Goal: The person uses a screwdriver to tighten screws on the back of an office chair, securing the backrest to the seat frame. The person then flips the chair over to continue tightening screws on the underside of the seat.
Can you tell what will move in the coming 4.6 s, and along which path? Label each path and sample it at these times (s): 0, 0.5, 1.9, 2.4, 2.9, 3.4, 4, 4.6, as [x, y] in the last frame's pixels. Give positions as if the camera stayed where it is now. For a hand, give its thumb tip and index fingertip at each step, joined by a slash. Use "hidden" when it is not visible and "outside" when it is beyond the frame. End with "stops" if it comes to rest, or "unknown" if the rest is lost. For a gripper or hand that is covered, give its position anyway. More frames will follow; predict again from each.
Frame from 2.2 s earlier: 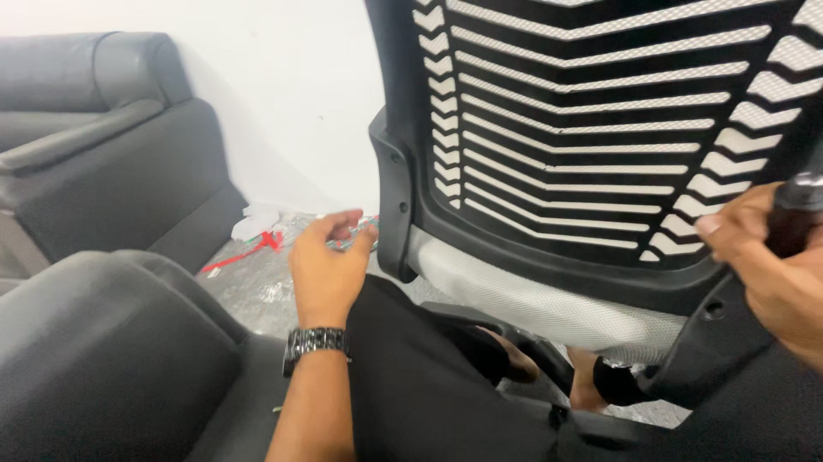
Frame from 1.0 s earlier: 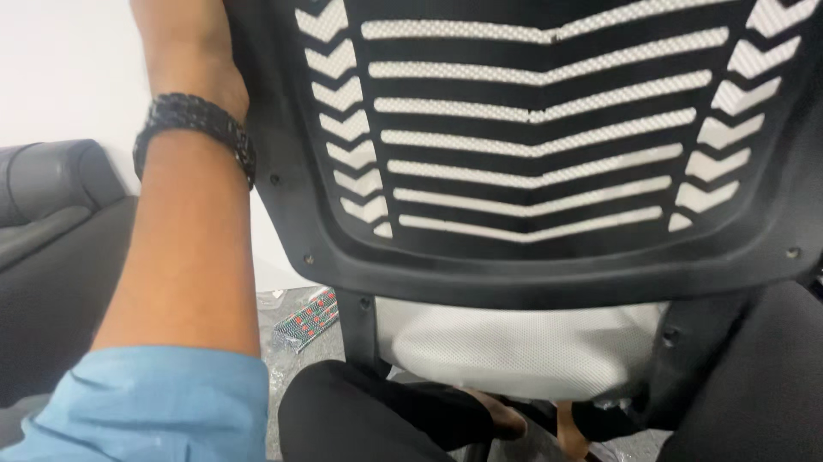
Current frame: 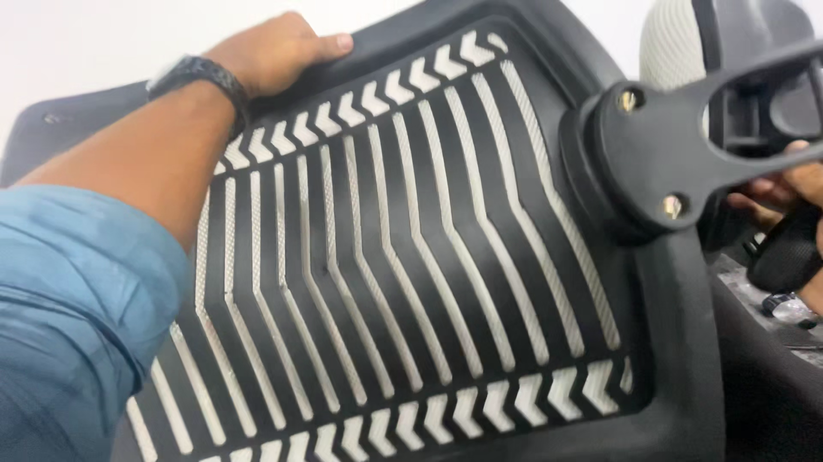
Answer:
black slatted chair backrest with headrest: [399, 257] [403, 242] [342, 325] [367, 338] [362, 337] [362, 327] [386, 342] [378, 338]
black-handled screwdriver: [787, 250] outside [730, 297] [697, 302] [701, 308] [741, 284] [789, 272] [796, 274]
left hand: [343, 42]/[320, 65] [396, 73]/[365, 89] [639, 230]/[616, 215] [620, 298]/[599, 246] [631, 308]/[616, 238] [649, 280]/[643, 213] [703, 273]/[683, 194] [609, 271]/[583, 215]
right hand: [786, 183]/[753, 190] outside [690, 318]/[700, 317] [665, 318]/[673, 324] [662, 320]/[671, 331] [705, 293]/[702, 297] [738, 280]/[726, 275] [740, 276]/[720, 273]

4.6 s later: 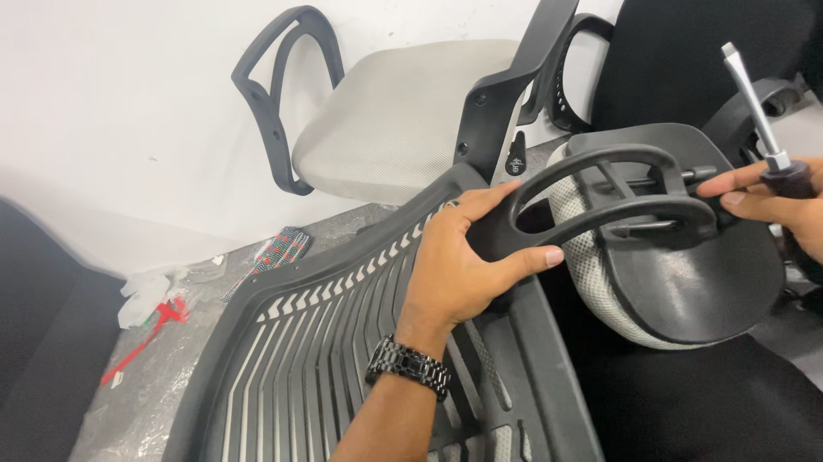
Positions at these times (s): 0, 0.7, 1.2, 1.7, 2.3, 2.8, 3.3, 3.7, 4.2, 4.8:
black slatted chair backrest with headrest: [360, 353] [395, 349] [393, 334] [396, 332] [394, 330] [391, 329] [385, 327] [380, 329] [385, 324] [380, 323]
black-handled screwdriver: [787, 177] [775, 138] [688, 142] [664, 95] [604, 85] [614, 95] [573, 103] [546, 111] [555, 108] [542, 115]
left hand: [559, 257]/[523, 186] [611, 297]/[548, 191] [608, 290]/[567, 209] [599, 291]/[569, 241] [592, 290]/[562, 264] [589, 286]/[564, 253] [593, 286]/[575, 264] [591, 282]/[574, 265] stops
right hand: [725, 194]/[702, 194] [748, 163]/[727, 161] [721, 96]/[704, 96] [681, 33]/[666, 35] [618, 23]/[602, 6] [600, 39]/[595, 15] [549, 55]/outside [537, 64]/outside [537, 66]/outside [520, 80]/outside

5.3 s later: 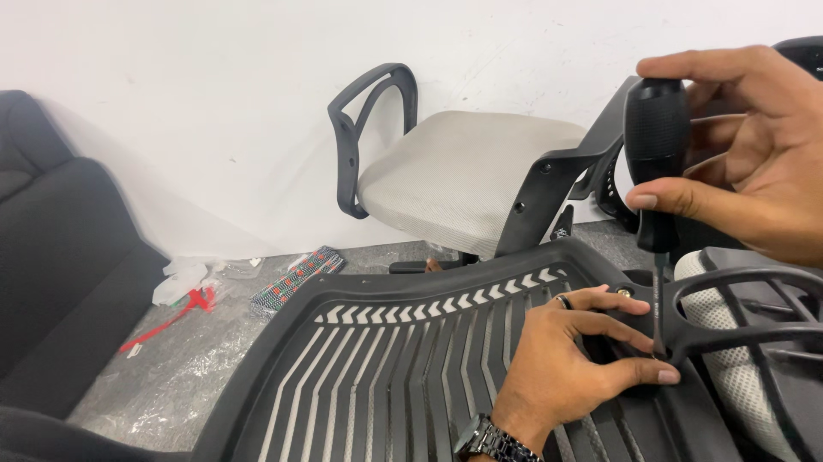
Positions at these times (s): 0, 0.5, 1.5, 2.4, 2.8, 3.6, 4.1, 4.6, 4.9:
black slatted chair backrest with headrest: [431, 372] [439, 378] [445, 381] [443, 377] [443, 379] [434, 375] stops
black-handled screwdriver: [657, 212] [695, 190] [703, 194] [733, 200] [731, 198] [684, 209] [668, 218] [684, 215] [713, 215]
left hand: [673, 386]/[646, 363] [681, 391]/[661, 357] [684, 393]/[664, 359] [684, 393]/[664, 355] [691, 396]/[667, 362] [687, 373]/[659, 369] [679, 376]/[657, 366] [683, 378]/[660, 377] [687, 379]/[663, 369]
right hand: [638, 189]/[644, 70] [672, 153]/[674, 92] [713, 165]/[662, 129] [754, 162]/[675, 131] [745, 166]/[683, 136] [688, 165]/[657, 69] [665, 172]/[652, 90] [673, 161]/[663, 92] [711, 105]/[702, 104]

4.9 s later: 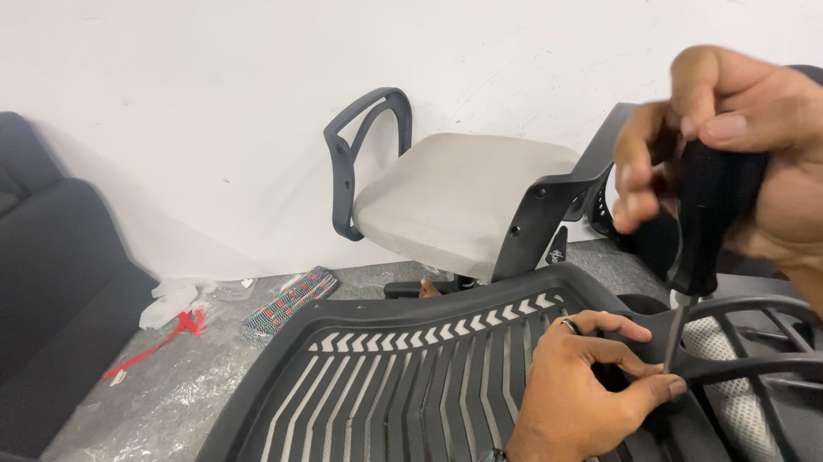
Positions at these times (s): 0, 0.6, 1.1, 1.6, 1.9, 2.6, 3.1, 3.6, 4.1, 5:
black-handled screwdriver: [701, 237] [692, 250] [698, 249] [677, 250] [709, 243] [722, 244] [732, 237] [726, 247] [724, 245] [729, 235]
left hand: [680, 391]/[657, 382] [681, 397]/[657, 393] [678, 398]/[659, 395] [671, 401]/[652, 395] [663, 403]/[649, 393] [678, 414]/[654, 362] [684, 413]/[663, 384] [679, 417]/[664, 393] [721, 348]/[678, 323] [774, 269]/[736, 298]
right hand: [696, 134]/[688, 132] [674, 141]/[654, 148] [684, 124]/[656, 125] [661, 127]/[641, 138] [709, 152]/[676, 150] [728, 168]/[701, 117] [714, 204]/[692, 105] [733, 218]/[699, 133] [720, 212]/[718, 138] [770, 207]/[719, 143]

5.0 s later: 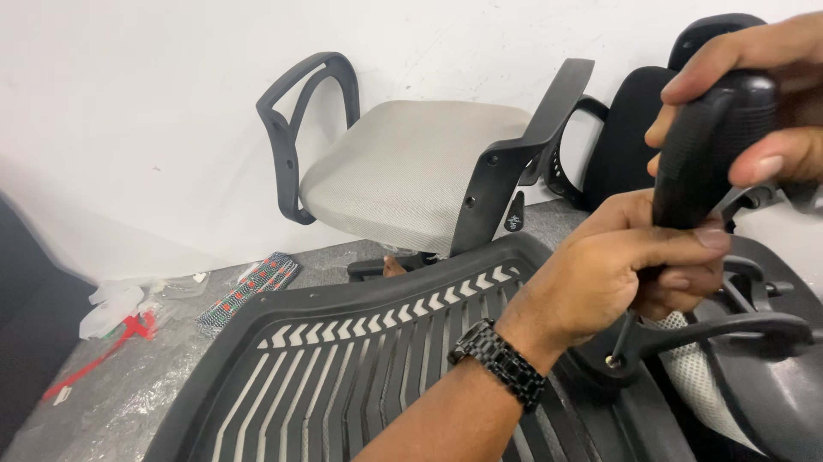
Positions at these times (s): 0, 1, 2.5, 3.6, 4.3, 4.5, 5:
black-handled screwdriver: [682, 199] [631, 125] [605, 155] [609, 141] [613, 137] [614, 139] [620, 142]
left hand: [724, 231]/[690, 263] [686, 128]/[636, 182] [671, 166]/[641, 210] [658, 135]/[615, 196] [659, 133]/[616, 191] [662, 134]/[617, 190] [668, 140]/[618, 194]
right hand: [719, 168]/[669, 106] [651, 70]/[632, 69] [621, 123]/[628, 122] [627, 115]/[632, 123] [619, 103]/[619, 122] [617, 107]/[618, 132] [617, 105]/[624, 129]

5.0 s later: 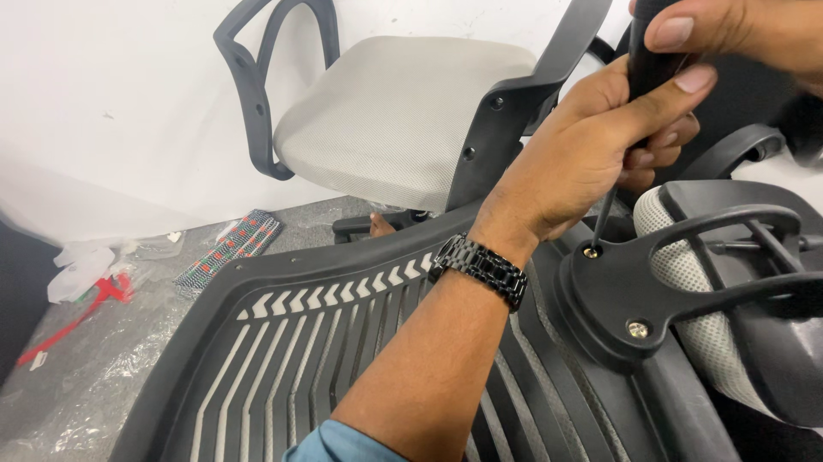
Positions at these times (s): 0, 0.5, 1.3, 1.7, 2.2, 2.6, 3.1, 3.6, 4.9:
black-handled screwdriver: [649, 77] [640, 81] [666, 75] [665, 67] [674, 73] [667, 75] [668, 79] [655, 78] [661, 71]
left hand: [722, 69]/[645, 140] [708, 68]/[649, 136] [678, 95]/[700, 117] [690, 80]/[720, 78] [684, 88]/[708, 108] [671, 102]/[702, 95] [696, 115]/[698, 103] [683, 93]/[687, 87] [682, 87]/[673, 90]
right hand: [647, 32]/[649, 64] [655, 38]/[638, 27] [679, 2]/[667, 3] outside [672, 15]/[672, 13] [680, 18]/outside [680, 11]/outside outside outside

